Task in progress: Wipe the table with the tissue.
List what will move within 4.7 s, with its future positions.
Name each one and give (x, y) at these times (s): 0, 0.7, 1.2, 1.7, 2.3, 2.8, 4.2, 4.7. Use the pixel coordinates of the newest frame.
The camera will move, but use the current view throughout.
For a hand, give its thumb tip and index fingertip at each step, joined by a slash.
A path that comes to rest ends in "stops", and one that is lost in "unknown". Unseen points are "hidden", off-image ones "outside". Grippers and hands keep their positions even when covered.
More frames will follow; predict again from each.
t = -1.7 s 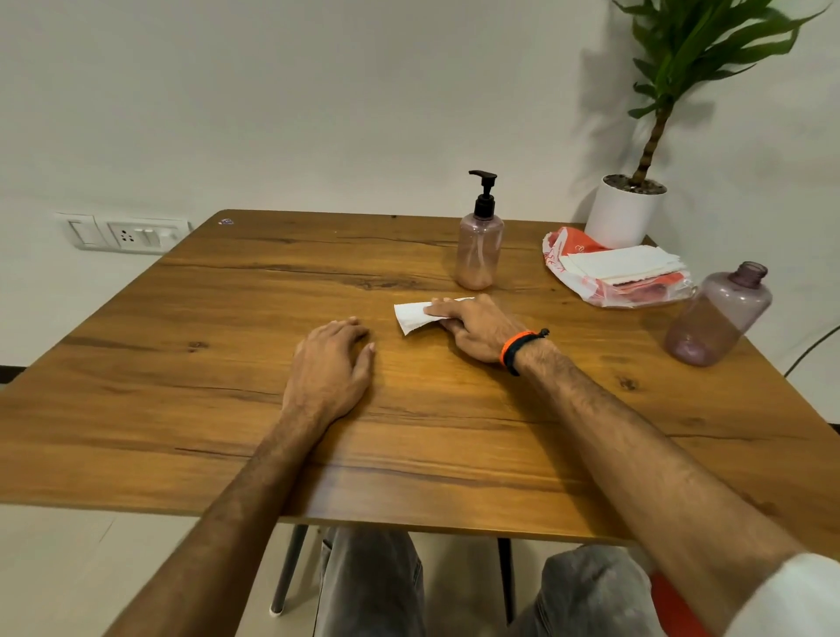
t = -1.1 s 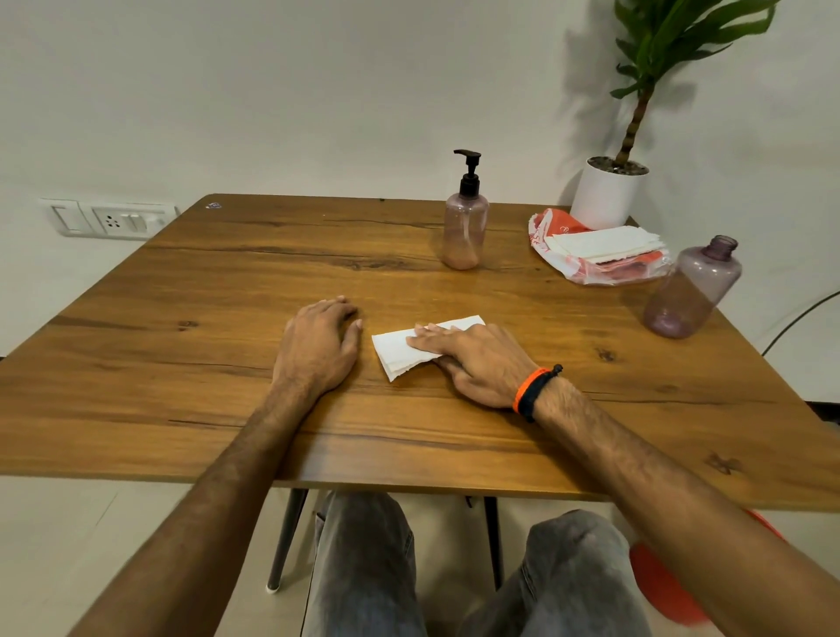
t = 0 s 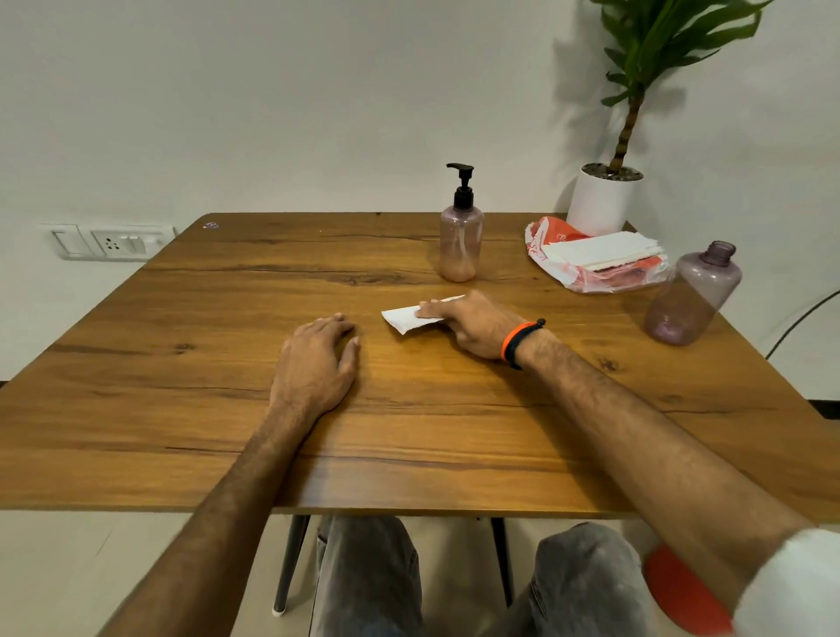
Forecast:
white folded tissue: (411, 318) (441, 366) (364, 438) (432, 331) (432, 350) (443, 297) (459, 305) (421, 413)
left hand: (354, 340)/(350, 323) (338, 345)/(348, 327) (328, 344)/(345, 328) stops
right hand: (448, 319)/(419, 310) (461, 383)/(432, 346) (395, 435)/(366, 447) (435, 331)/(427, 313) (462, 313)/(433, 328) (449, 294)/(446, 278) (466, 320)/(451, 302) (436, 440)/(396, 420)

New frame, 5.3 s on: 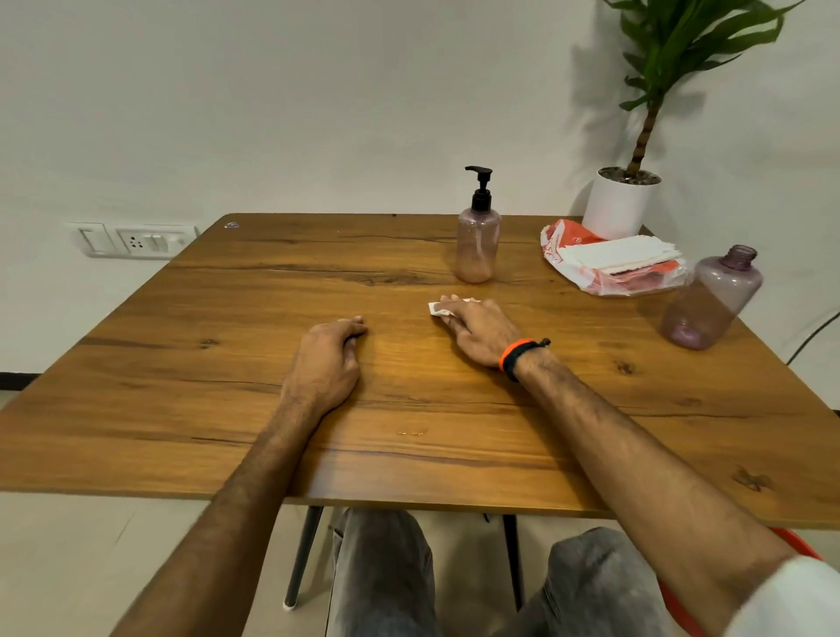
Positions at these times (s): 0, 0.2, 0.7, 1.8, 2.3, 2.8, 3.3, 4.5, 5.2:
white folded tissue: (440, 309) (435, 314) (413, 339) (411, 287) (380, 372) (420, 289) (396, 376) (421, 277) (471, 306)
left hand: (348, 344)/(365, 328) (349, 343)/(366, 328) (348, 345)/(365, 328) (336, 350)/(342, 330) stops
right hand: (444, 316)/(435, 304) (431, 325)/(418, 312) (417, 325)/(402, 344) (413, 279)/(396, 283) (379, 394)/(350, 390) (426, 291)/(415, 294) (397, 360)/(391, 384) (430, 282)/(412, 284) (498, 311)/(462, 293)

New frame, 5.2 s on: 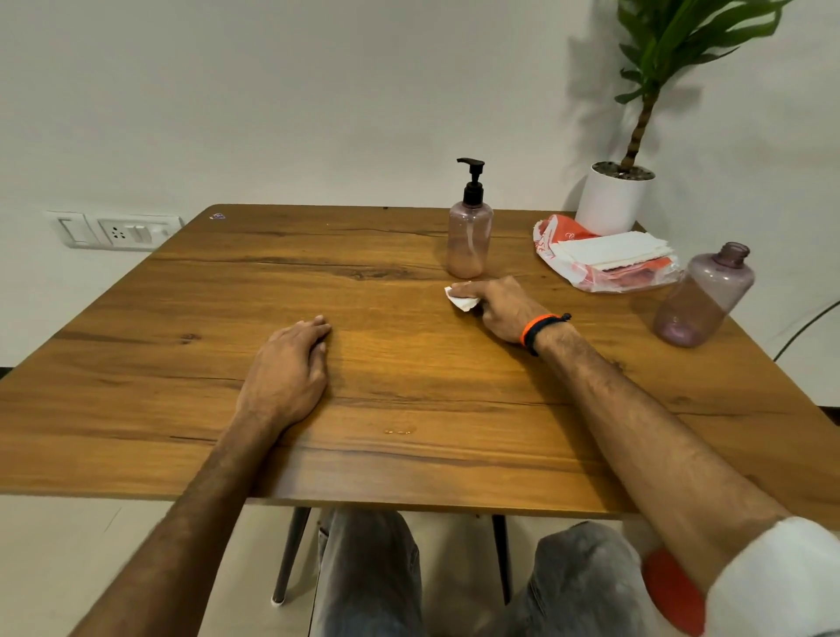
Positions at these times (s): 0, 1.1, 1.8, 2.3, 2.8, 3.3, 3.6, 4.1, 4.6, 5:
white folded tissue: (462, 301) (418, 343) (433, 352) (397, 380) (345, 510) (376, 389) (329, 473) (409, 344) (387, 511) (449, 344)
left hand: (321, 349)/(330, 325) (320, 349)/(328, 326) (322, 353)/(326, 331) (328, 376)/(330, 350) (320, 379)/(329, 352) (304, 381)/(319, 356) stops
right hand: (489, 306)/(453, 287) (423, 342)/(439, 307) (442, 369)/(420, 342) (426, 380)/(400, 352) (377, 530)/(326, 508) (399, 397)/(377, 374) (368, 487)/(317, 462) (433, 355)/(408, 339) (429, 527)/(370, 507) (462, 344)/(442, 342)

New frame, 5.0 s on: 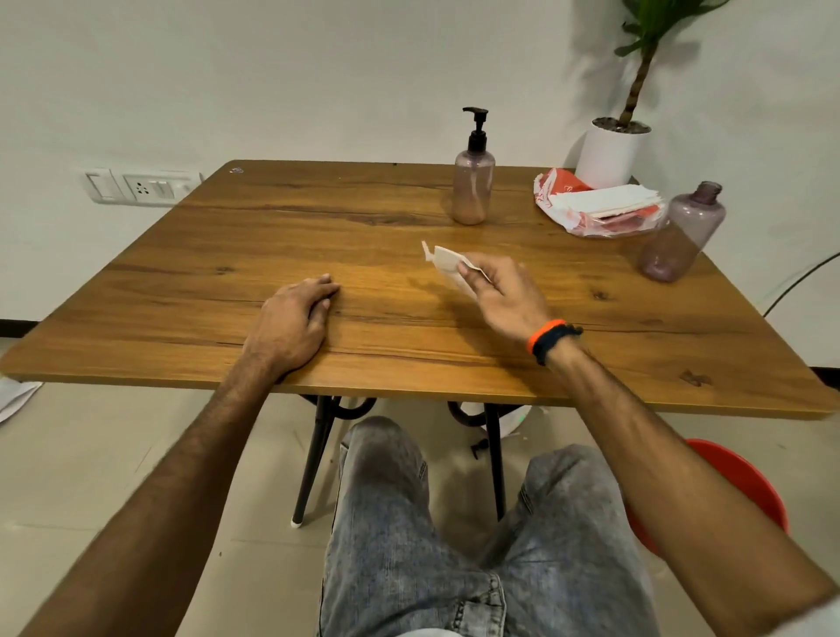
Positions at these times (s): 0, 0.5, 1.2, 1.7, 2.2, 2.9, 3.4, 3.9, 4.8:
white folded tissue: (451, 267) (414, 380) (368, 315) (417, 297) (423, 303) (481, 242) (474, 250) (416, 355) (438, 236)
right hand: (463, 265)/(446, 266) (439, 398)/(398, 378) (376, 327)/(355, 314) (431, 280)/(405, 282) (434, 317)/(412, 303) (496, 224)/(478, 226) (495, 264)/(473, 244) (449, 369)/(401, 341) (459, 251)/(436, 231)

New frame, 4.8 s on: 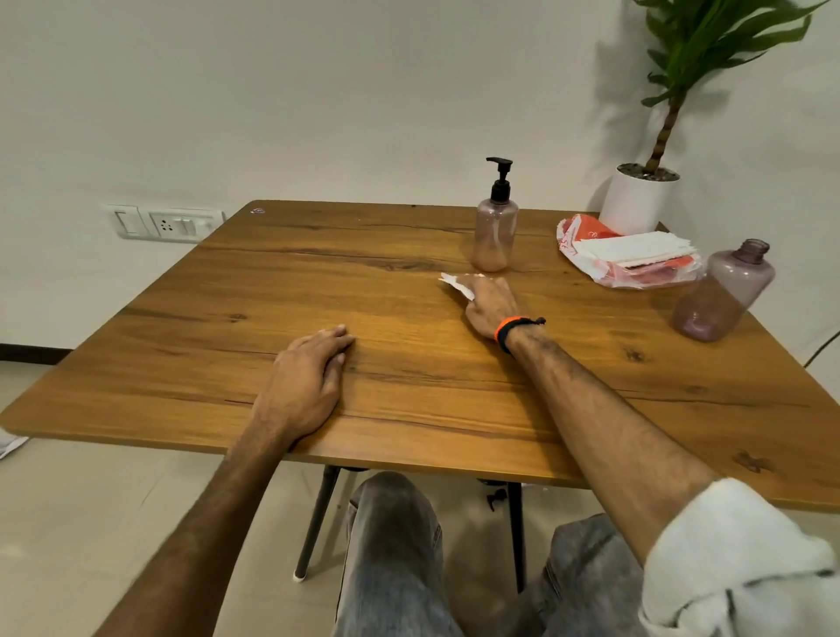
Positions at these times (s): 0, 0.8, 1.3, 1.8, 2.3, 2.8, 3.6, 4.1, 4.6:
white folded tissue: (458, 285) (398, 426) (414, 428) (402, 441) (435, 385) (405, 480) (419, 444) (442, 410) (506, 366)
left hand: (341, 356)/(353, 334) (340, 357)/(353, 336) (340, 358)/(352, 336) (340, 363)/(349, 341) (340, 365)/(349, 342) (340, 366)/(349, 344) (341, 365)/(349, 340) (343, 364)/(349, 341) (478, 345)/(478, 359)
right hand: (481, 302)/(456, 279) (434, 436)/(379, 415) (421, 421)/(394, 421) (454, 454)/(379, 429) (451, 390)/(420, 381) (453, 491)/(377, 472) (464, 454)/(397, 421) (452, 393)/(435, 391) (516, 357)/(516, 349)

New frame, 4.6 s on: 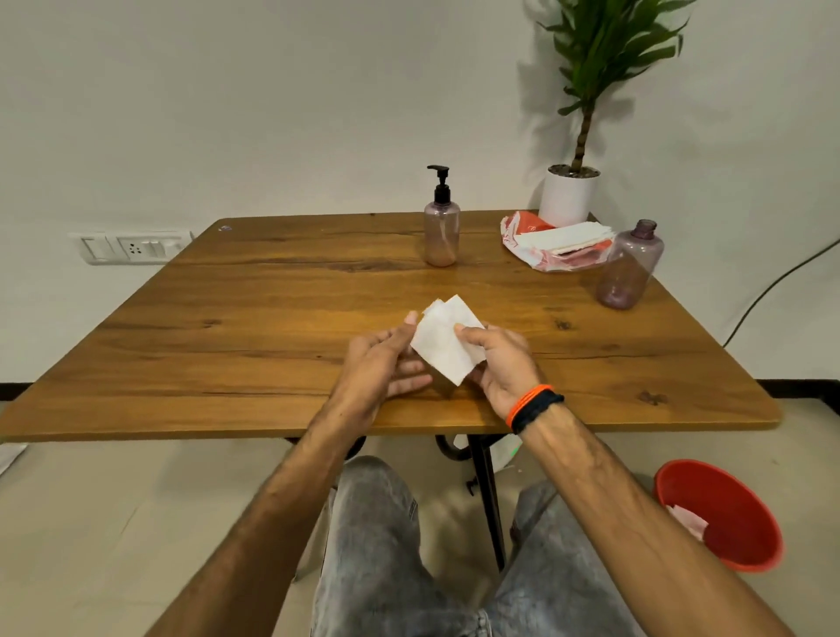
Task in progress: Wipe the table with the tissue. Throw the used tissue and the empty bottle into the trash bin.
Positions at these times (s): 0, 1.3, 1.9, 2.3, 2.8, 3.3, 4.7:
white folded tissue: (446, 339) (785, 344) (815, 415) hidden hidden hidden hidden
empty purple bottle without a cap: (629, 267) (629, 267) (629, 267) (629, 267) (629, 267) (629, 267) (809, 419)
left hand: (418, 320)/(422, 334) (785, 340)/(774, 322) (814, 403)/(818, 400) (785, 456)/(774, 452) (812, 394)/(812, 382) (709, 271)/(694, 270) outside/(825, 402)
right hand: (453, 330)/(454, 324) (796, 355)/(811, 341) (822, 432)/(823, 418) (784, 482)/(795, 474) (825, 414)/(822, 403) (731, 283)/(730, 260) (838, 430)/(829, 411)

